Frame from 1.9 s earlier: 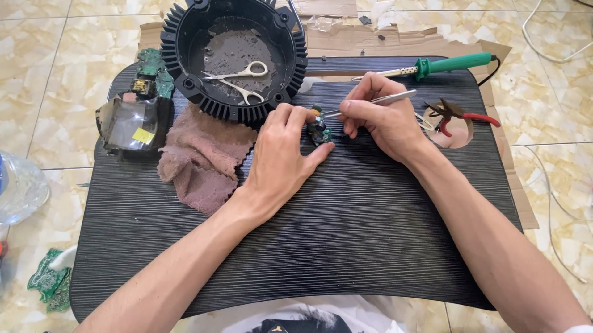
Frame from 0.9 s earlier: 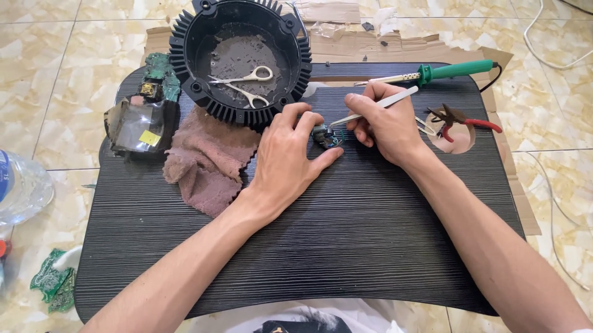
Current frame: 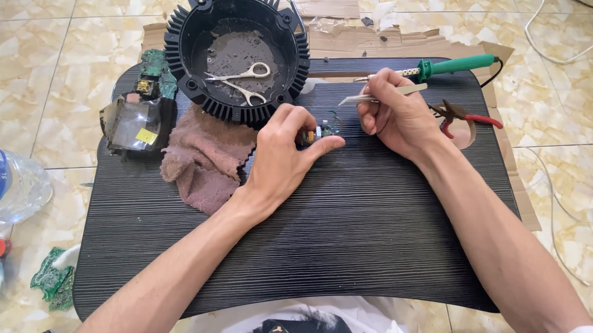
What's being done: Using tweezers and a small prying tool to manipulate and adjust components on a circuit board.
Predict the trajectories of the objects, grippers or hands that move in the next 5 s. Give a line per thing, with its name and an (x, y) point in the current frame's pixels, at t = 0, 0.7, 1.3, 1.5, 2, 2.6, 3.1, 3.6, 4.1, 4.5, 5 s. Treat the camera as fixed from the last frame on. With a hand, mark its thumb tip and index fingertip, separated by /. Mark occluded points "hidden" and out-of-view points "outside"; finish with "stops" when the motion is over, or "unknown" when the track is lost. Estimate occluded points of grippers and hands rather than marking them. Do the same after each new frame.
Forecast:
metal tweezers: (383, 94) (376, 99) (374, 100) (374, 102) (369, 98) (374, 103) (371, 98) (376, 98) (378, 95) (370, 106) (364, 117)
small circuit board with wires: (317, 135) (319, 121) (322, 122) (324, 123) (325, 125) (327, 123) (324, 124) (320, 124) (319, 124) (320, 134) (317, 134)
left hand: (344, 142)/(314, 132) (330, 126)/(314, 115) (333, 130)/(320, 113) (334, 130)/(322, 113) (339, 137)/(323, 118) (335, 131)/(327, 115) (338, 135)/(320, 118) (334, 137)/(321, 111) (331, 139)/(323, 110) (328, 142)/(320, 130) (325, 143)/(314, 129)
right hand: (373, 77)/(373, 91) (355, 103)/(364, 100) (357, 97)/(365, 101) (359, 96)/(369, 99) (355, 95)/(362, 102) (362, 99)/(371, 101) (354, 93)/(362, 96) (354, 95)/(363, 97) (355, 95)/(365, 97) (337, 112)/(349, 111) (332, 118)/(345, 119)

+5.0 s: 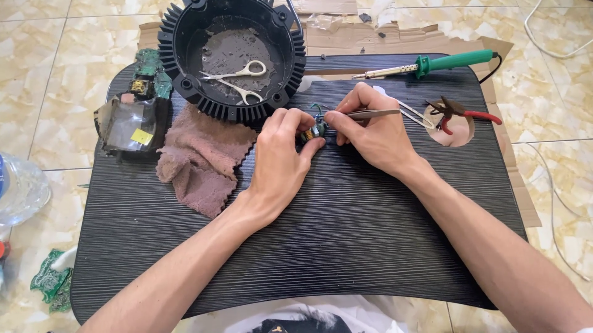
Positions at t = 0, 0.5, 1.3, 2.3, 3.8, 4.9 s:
metal tweezers: (360, 115) (357, 114) (376, 102) (364, 102) (365, 117) (368, 113)
small circuit board with wires: (313, 132) (313, 131) (320, 129) (321, 129) (322, 129) (326, 128)
left hand: (322, 142)/(311, 127) (322, 140)/(312, 130) (316, 141)/(315, 123) (320, 134)/(309, 132) (320, 132)/(317, 117) (325, 134)/(316, 113)
right hand: (329, 116)/(342, 118) (325, 113)/(339, 117) (347, 105)/(360, 106) (334, 108)/(347, 106) (344, 122)/(341, 118) (348, 116)/(347, 110)

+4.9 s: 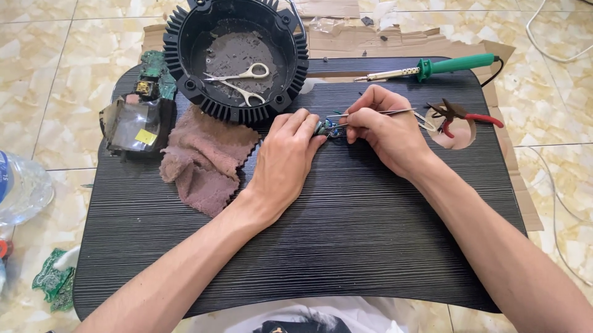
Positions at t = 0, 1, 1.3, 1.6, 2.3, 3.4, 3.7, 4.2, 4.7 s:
metal tweezers: (371, 115) (346, 155) (337, 163) (371, 125) (374, 115) (375, 104) (372, 107) (365, 123) (354, 146)
left hand: (328, 135)/(318, 114) (326, 132)/(317, 118) (324, 133)/(316, 116) (325, 132)/(318, 116) (313, 127)/(322, 113) (314, 126)/(323, 111) (315, 127)/(323, 112) (315, 126)/(321, 112) (321, 131)/(319, 112)
right hand: (350, 117)/(350, 112) (331, 142)/(334, 145) (325, 149)/(327, 153) (345, 124)/(352, 122) (349, 117)/(352, 111) (349, 110)/(349, 106) (346, 114)/(345, 109) (342, 126)/(339, 121) (335, 131)/(336, 133)

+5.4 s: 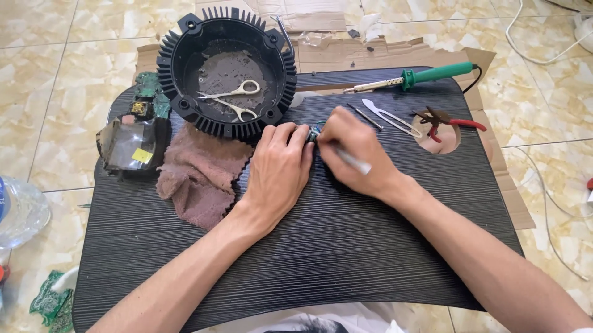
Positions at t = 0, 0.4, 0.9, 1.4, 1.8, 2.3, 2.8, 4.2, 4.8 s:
metal tweezers: (341, 153) (348, 125) (349, 123) (338, 156) (354, 127) (368, 116) (367, 121) (356, 122) (356, 115)
right hand: (323, 139)/(324, 140) (328, 127)/(330, 123) (330, 128)/(330, 123) (316, 141)/(317, 146) (329, 134)/(331, 127) (339, 116)/(344, 112) (337, 126)/(341, 118) (327, 134)/(343, 123) (326, 122)/(340, 115)

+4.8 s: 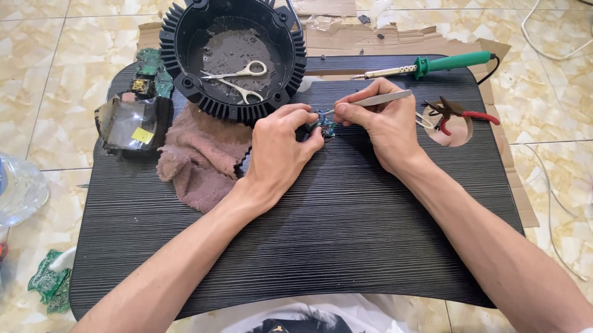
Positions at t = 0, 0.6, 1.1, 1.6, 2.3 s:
left hand: (317, 127)/(318, 117) (323, 138)/(326, 125) (317, 135)/(319, 122) (320, 133)/(322, 124) (324, 134)/(325, 120)
right hand: (335, 109)/(350, 102) (349, 102)/(362, 92) (341, 112)/(358, 103) (339, 110)/(357, 104) (348, 95)/(362, 91)

